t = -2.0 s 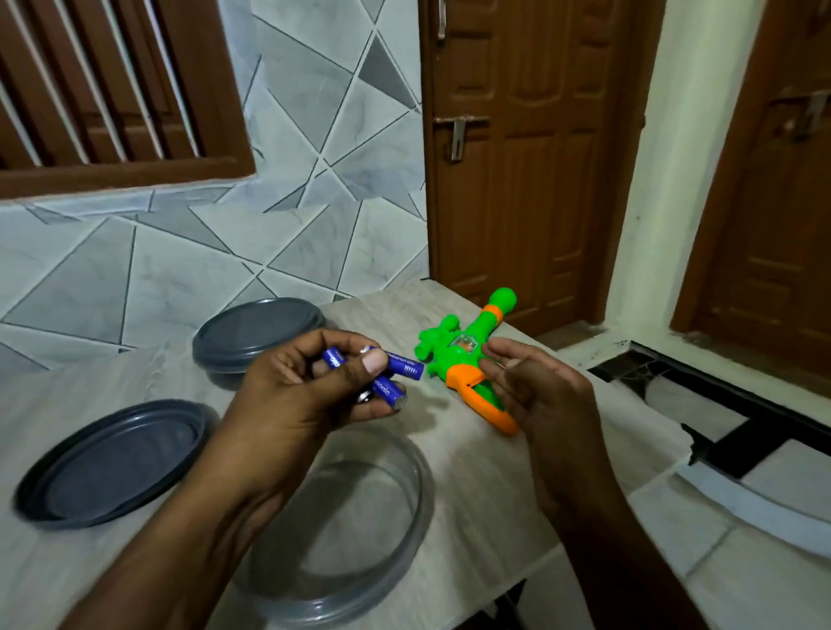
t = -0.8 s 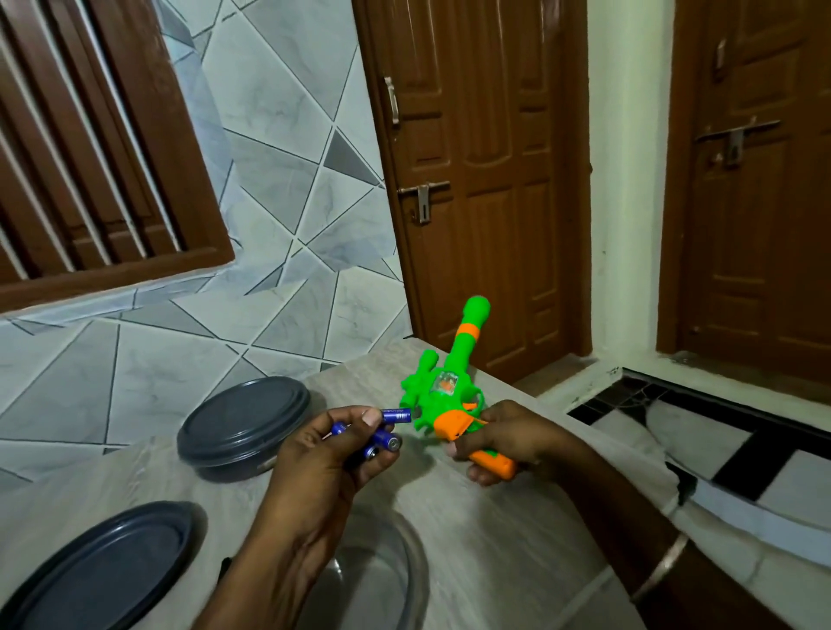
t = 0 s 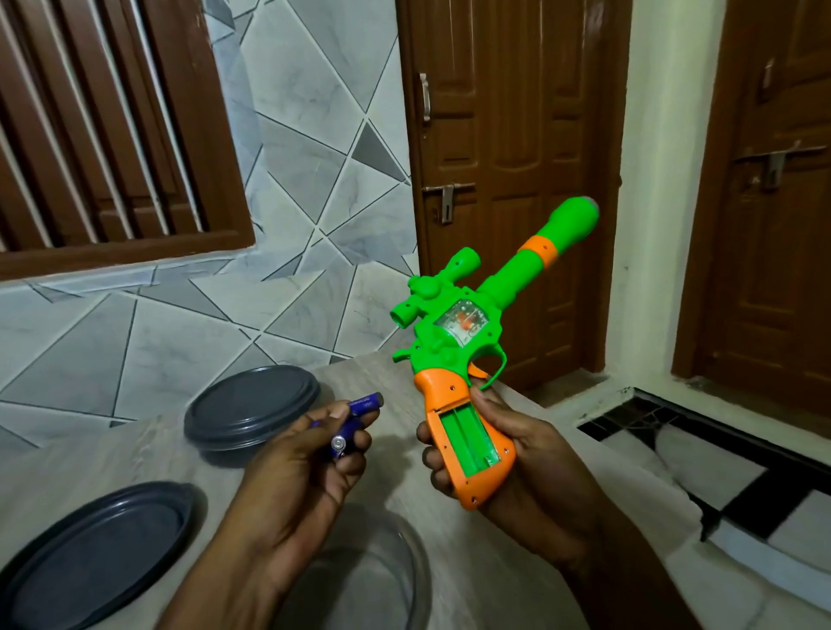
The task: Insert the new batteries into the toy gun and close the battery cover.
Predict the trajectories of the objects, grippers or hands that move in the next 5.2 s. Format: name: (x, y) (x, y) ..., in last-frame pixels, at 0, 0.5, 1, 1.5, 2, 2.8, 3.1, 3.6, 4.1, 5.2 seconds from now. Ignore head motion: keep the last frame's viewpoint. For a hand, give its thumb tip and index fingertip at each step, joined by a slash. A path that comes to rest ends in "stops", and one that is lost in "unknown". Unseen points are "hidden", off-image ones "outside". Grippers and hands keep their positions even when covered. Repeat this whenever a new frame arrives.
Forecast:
green and orange toy gun: (462, 322) (466, 333) (459, 337) (471, 344) (498, 336) (482, 343) (472, 365) (465, 382) (485, 383) (486, 374)
blue AA battery: (362, 405) (377, 406) (407, 411) (426, 441) (446, 419) (434, 464) (442, 463) (453, 462) (463, 461) hidden
blue AA battery: (341, 440) (351, 450) (372, 450) hidden hidden hidden hidden hidden (407, 453) (449, 467)
blue AA battery: (317, 425) (328, 423) (341, 421) (367, 434) (378, 445) hidden hidden (405, 464) (368, 451) (404, 464)
left hand: (350, 414)/(364, 401) (364, 411)/(376, 420) (390, 405)/(394, 389) (425, 417)/(414, 413) (441, 446)/(440, 422) (475, 465)/(457, 456) (469, 472)/(467, 478) (448, 459)/(437, 466) (414, 479)/(413, 427) (480, 480)/(468, 471)
right hand: (467, 391)/(416, 397) (457, 393)/(412, 400) (455, 406)/(415, 394) (427, 440)/(422, 394) (440, 430)/(442, 383) (468, 405)/(442, 377) (464, 422)/(437, 391) (452, 435)/(419, 427) (473, 434)/(442, 430) (474, 430)/(449, 396)

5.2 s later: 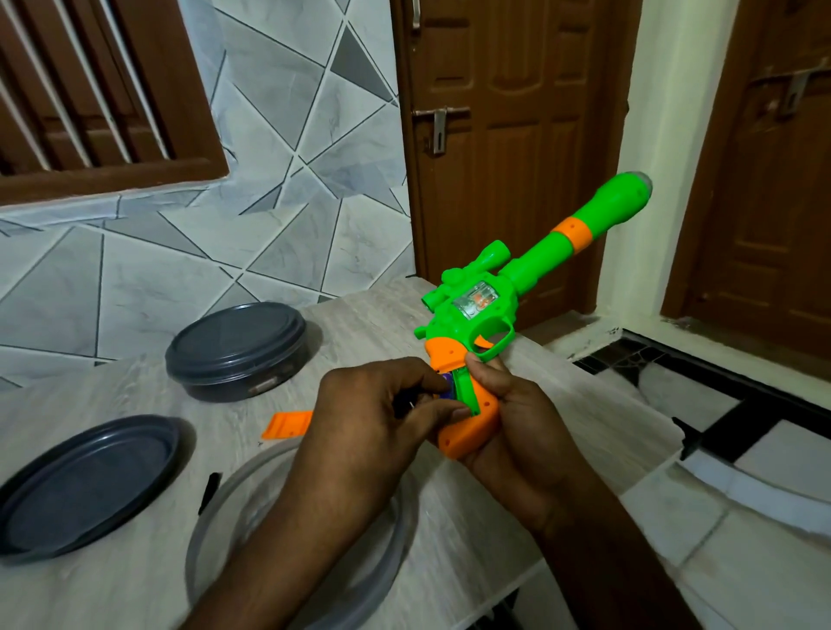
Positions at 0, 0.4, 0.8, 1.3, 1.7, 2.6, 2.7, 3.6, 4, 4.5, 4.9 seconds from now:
green and orange toy gun: (475, 300) (469, 301) (470, 308) (470, 304) (469, 298) (467, 291) (466, 292) (459, 299) (448, 305) stops
blue AA battery: (435, 391) (440, 395) hidden hidden hidden (449, 393) (451, 396) (452, 418) (446, 430) (445, 432) (451, 435)
blue AA battery: (388, 388) (403, 393) hidden hidden hidden (390, 386) (383, 380) (441, 391) (453, 408) (454, 411) (464, 423)
left hand: (466, 403)/(454, 395) (461, 393)/(456, 393) (458, 406)/(457, 401) (452, 406)/(453, 401) (454, 406)/(454, 406) (456, 420)/(431, 395) (419, 395)/(426, 366) (443, 388)/(449, 366) (456, 403)/(451, 379) (454, 398)/(448, 382) (460, 397)/(459, 391)
right hand: (461, 356)/(437, 324) (454, 357)/(427, 330) (455, 358)/(424, 338) (453, 353)/(426, 333) (450, 350)/(423, 327) (456, 353)/(420, 334) (459, 353)/(421, 343) (451, 364)/(414, 357) (445, 372)/(406, 357) (444, 373)/(404, 358) (448, 377)/(415, 358)

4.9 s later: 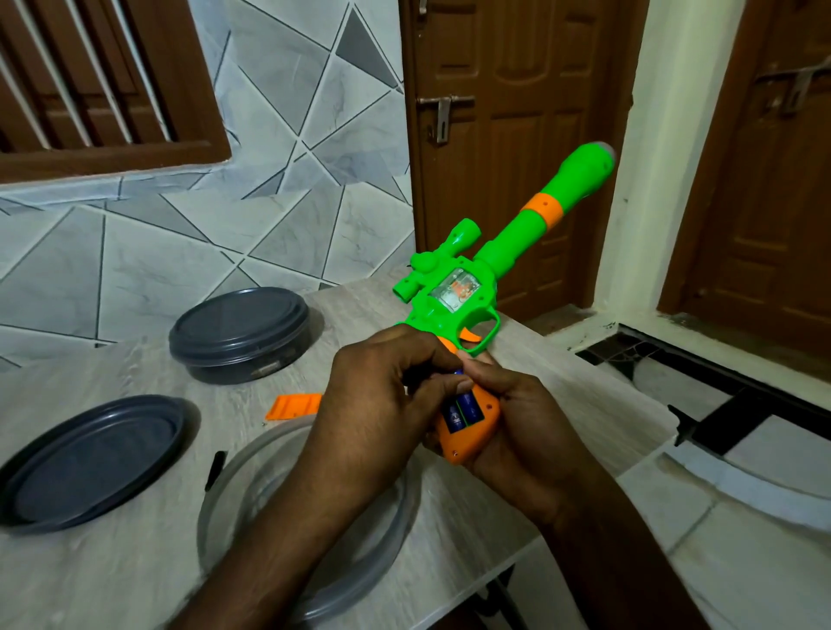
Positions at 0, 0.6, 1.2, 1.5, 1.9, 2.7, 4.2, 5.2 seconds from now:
green and orange toy gun: (456, 290) (461, 286) (460, 287) (455, 292) (454, 292) (443, 295) (370, 270) (400, 263)
blue AA battery: (454, 416) (456, 412) (457, 414) (454, 417) (453, 418) (451, 410) (373, 347) (387, 357)
blue AA battery: (469, 403) (470, 401) (469, 405) (466, 410) (465, 410) (461, 400) (386, 341) (396, 341)
orange battery cover: (295, 407) (295, 407) (295, 407) (295, 407) (295, 407) (295, 407) (299, 405) (358, 322)
left hand: (466, 377)/(465, 371) (455, 375)/(465, 367) (461, 382)/(471, 361) (465, 386)/(455, 362) (462, 388)/(457, 369) (453, 383)/(455, 363) (279, 410)/(296, 390) (354, 337)/(347, 292)
right hand: (453, 359)/(420, 341) (461, 358)/(424, 328) (454, 353)/(420, 324) (451, 356)/(415, 327) (451, 359)/(413, 332) (449, 360)/(408, 342) (368, 311)/(332, 327) (388, 302)/(359, 302)

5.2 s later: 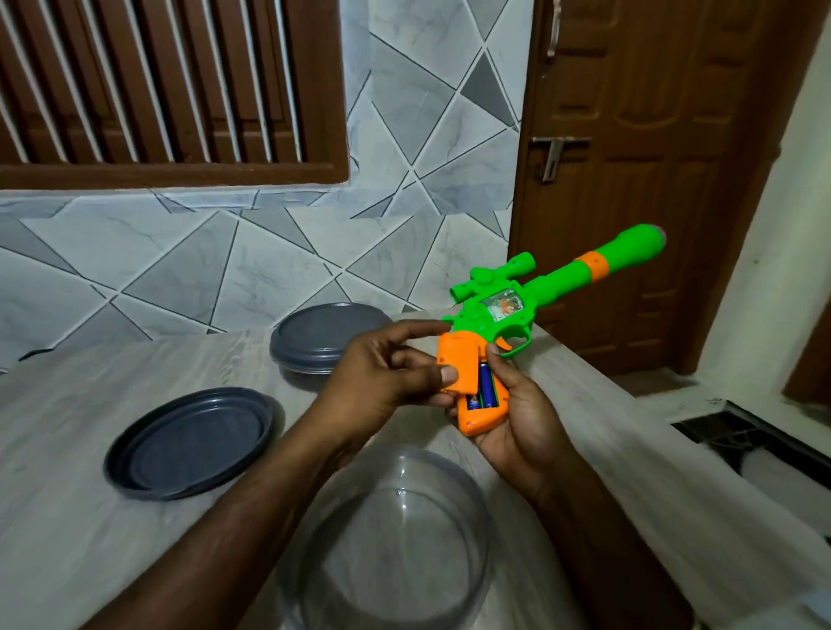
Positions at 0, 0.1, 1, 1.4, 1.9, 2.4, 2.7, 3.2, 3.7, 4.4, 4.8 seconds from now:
green and orange toy gun: (504, 305) (507, 303) (510, 295) (504, 296) (496, 302) (492, 307) (489, 309) (486, 312) (486, 311) (491, 313) (496, 318)
orange battery cover: (458, 364) (463, 373) (462, 382) (474, 387) (470, 394) (466, 393) (465, 396) (463, 398) (466, 399) (469, 397) (473, 396)
left hand: (449, 377)/(448, 328) (458, 379)/(456, 338) (460, 382)/(449, 348) (471, 389)/(440, 370) (461, 381)/(442, 376) (333, 426)/(342, 419) (342, 437)/(342, 424) (364, 403)/(361, 401) (450, 390)/(445, 389) (448, 395)/(446, 387) (448, 398)/(453, 387)
right hand: (485, 344)/(453, 338) (488, 343)/(454, 334) (493, 344)/(461, 326) (486, 345)/(451, 329) (471, 349)/(449, 328) (470, 356)/(442, 343) (467, 354)/(440, 346) (464, 356)/(439, 347) (467, 356)/(442, 340) (469, 355)/(447, 339) (474, 351)/(443, 344)

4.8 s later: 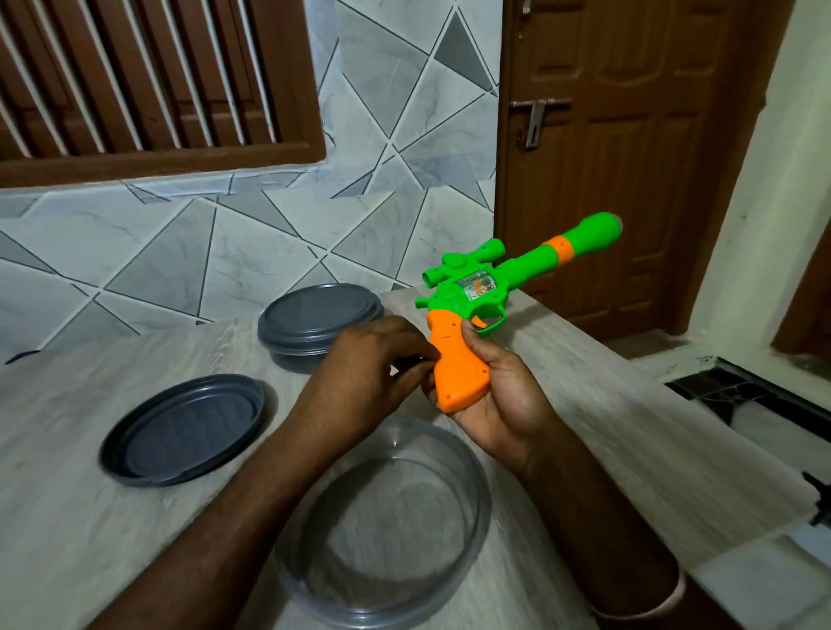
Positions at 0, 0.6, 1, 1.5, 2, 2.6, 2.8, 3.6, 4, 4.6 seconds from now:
green and orange toy gun: (478, 286) (479, 289) (479, 287) (475, 286) (475, 283) (475, 282) (469, 282) (449, 284) (456, 283) (460, 283)
small black screwdriver: (284, 467) (284, 467) (284, 467) (284, 467) (284, 467) (284, 467) (284, 467) (291, 459) (389, 309) (410, 328)
left hand: (433, 367)/(438, 356) (432, 365)/(441, 353) (434, 361)/(439, 350) (433, 361)/(438, 359) (431, 358)/(437, 346) (424, 356)/(431, 344) (376, 338)/(379, 336) (305, 437)/(308, 424) (366, 290)/(367, 279) (396, 308)/(394, 295)
right hand: (457, 320)/(427, 316) (458, 320)/(420, 318) (459, 320)/(422, 319) (457, 320)/(420, 319) (459, 318)/(421, 319) (457, 317)/(418, 322) (456, 318)/(413, 327) (440, 322)/(399, 332) (444, 324)/(409, 324) (447, 323)/(410, 324)

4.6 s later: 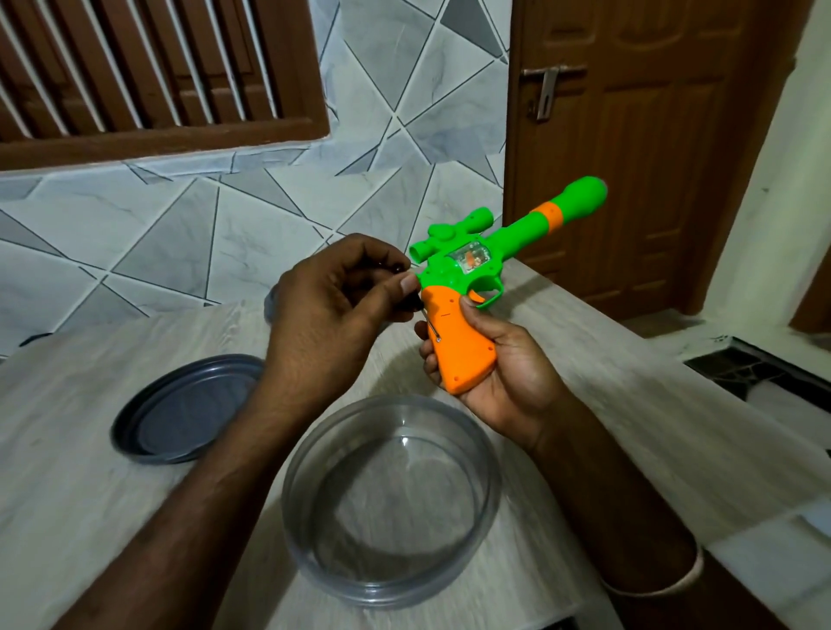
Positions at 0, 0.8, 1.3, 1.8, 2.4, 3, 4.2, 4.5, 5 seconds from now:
left hand: (403, 282)/(401, 269) (405, 311)/(444, 295) (437, 306)/(422, 267) (423, 298)/(431, 270) (425, 301)/(425, 274) (442, 301)/(436, 271) (444, 298)/(436, 274) (426, 291)/(435, 273) (437, 294)/(433, 272)

